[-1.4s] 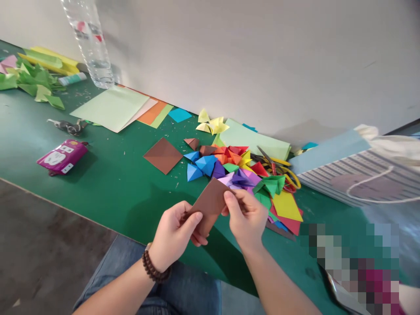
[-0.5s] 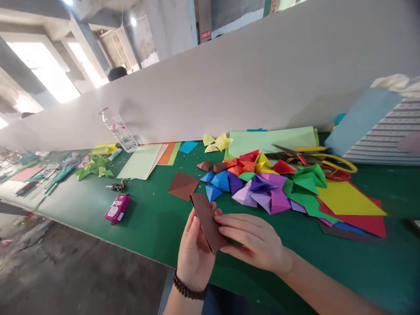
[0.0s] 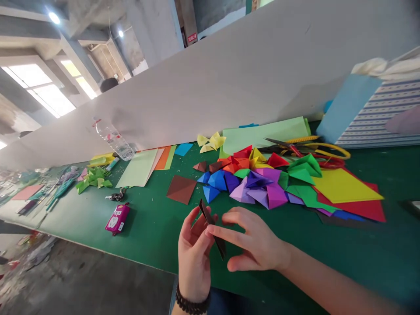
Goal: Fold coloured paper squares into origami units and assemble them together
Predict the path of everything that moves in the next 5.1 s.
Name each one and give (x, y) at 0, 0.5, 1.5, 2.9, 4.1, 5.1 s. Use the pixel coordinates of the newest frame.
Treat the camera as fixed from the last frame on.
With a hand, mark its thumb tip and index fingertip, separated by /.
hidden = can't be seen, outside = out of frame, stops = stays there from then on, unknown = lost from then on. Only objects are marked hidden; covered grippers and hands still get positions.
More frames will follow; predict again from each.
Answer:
brown paper square: (212, 227) (213, 232) (236, 260) (231, 248) (229, 238) (227, 243)
left hand: (208, 226)/(198, 210) (196, 229)/(192, 216) (219, 267)/(230, 253) (253, 288)/(229, 247) (232, 268)/(232, 249) (224, 278)/(225, 259)
right hand: (233, 271)/(209, 230) (236, 221)/(221, 218) (243, 240)/(238, 248) (228, 234)/(232, 238) (232, 236)/(238, 236) (223, 232)/(231, 229)

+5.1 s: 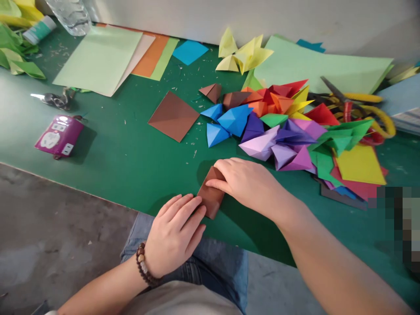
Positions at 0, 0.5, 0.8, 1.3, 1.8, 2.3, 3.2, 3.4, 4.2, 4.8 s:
left hand: (201, 226)/(208, 211) (199, 226)/(210, 214) (200, 226)/(209, 215) (202, 227)/(209, 214) (209, 225)/(211, 210) (217, 235)/(209, 215) (212, 231)/(210, 210) (218, 233)/(213, 209) (207, 232)/(214, 209) (208, 234)/(210, 212)
right hand: (209, 181)/(220, 179) (210, 181)/(220, 180) (210, 182)/(220, 181) (210, 182)/(220, 181) (209, 183)/(216, 174) (214, 172)/(218, 173) (213, 173)/(221, 176) (212, 170)/(219, 174) (206, 167)/(210, 169) (231, 206)/(226, 200)

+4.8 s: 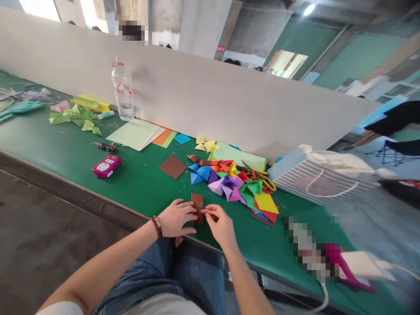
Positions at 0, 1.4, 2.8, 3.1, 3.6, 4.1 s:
right hand: (209, 213)/(206, 211) (207, 209)/(209, 209) (206, 207)/(208, 209) (207, 203)/(207, 205) (207, 195)/(207, 196) (203, 205)/(204, 207)

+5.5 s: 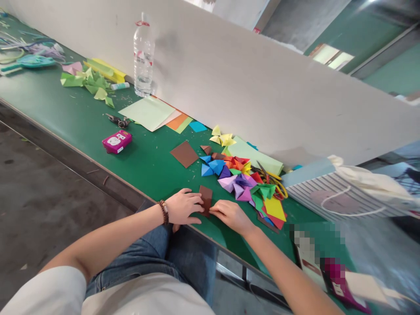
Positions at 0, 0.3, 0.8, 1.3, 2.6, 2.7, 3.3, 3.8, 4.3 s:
brown paper square: (205, 200) (205, 201) (205, 200) (205, 200) (231, 176) (228, 174) (210, 182) (211, 186) (207, 184)
left hand: (202, 224)/(204, 213) (202, 224)/(204, 213) (201, 224)/(205, 213) (200, 224)/(204, 211) (229, 172)/(225, 175) (225, 169)/(222, 171) (210, 181)/(210, 172) (205, 190)/(202, 189) (202, 191)/(199, 194)
right hand: (211, 211)/(210, 213) (210, 219)/(209, 221) (211, 206)/(210, 209) (214, 196)/(214, 190) (242, 179)/(246, 165) (243, 179)/(246, 166) (226, 190)/(219, 192) (216, 195)/(213, 198) (212, 194)/(216, 197)

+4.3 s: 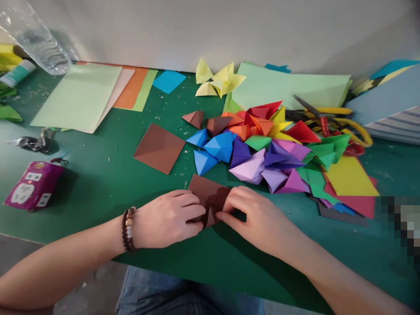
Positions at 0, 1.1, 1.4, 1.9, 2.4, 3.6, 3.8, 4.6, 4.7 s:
brown paper square: (208, 199) (209, 197) (209, 197) (209, 197) (212, 198) (201, 201) (195, 206) stops
left hand: (199, 226)/(198, 226) (199, 223)/(210, 225) (199, 223)/(210, 225) (199, 223)/(210, 225) (204, 221)/(206, 221) (227, 271)/(215, 226) (243, 275)/(216, 226) (237, 265)/(217, 226) (237, 265)/(217, 226)
right hand: (221, 212)/(230, 220) (220, 206)/(230, 216) (221, 208)/(231, 216) (221, 212)/(224, 214) (221, 220)/(224, 232) (243, 198)/(244, 187) (232, 215)/(233, 207) (227, 212)/(235, 216) (227, 208)/(235, 212)

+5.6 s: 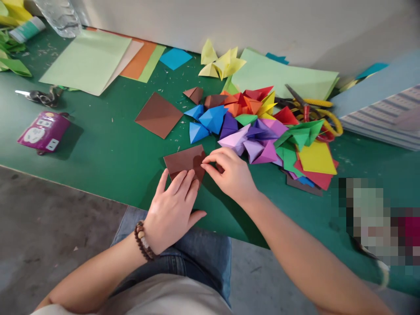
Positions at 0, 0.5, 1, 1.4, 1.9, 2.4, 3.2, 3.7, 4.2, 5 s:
brown paper square: (186, 164) (188, 165) (191, 165) (191, 168) stops
left hand: (206, 209)/(200, 182) (202, 209)/(199, 183) (196, 211)/(199, 185) (185, 209)/(187, 188) (189, 214)/(188, 186) (193, 219)/(189, 187) (190, 222)/(191, 196) (192, 221)/(197, 190) stops
right hand: (206, 164)/(205, 164) (204, 175)/(206, 179) (218, 163)/(208, 157) (216, 175)/(203, 176) (214, 174)/(199, 174) (207, 192)/(200, 192) (199, 179)/(209, 184) (198, 179)/(209, 184) (198, 180)/(210, 184) (200, 179)/(207, 177)

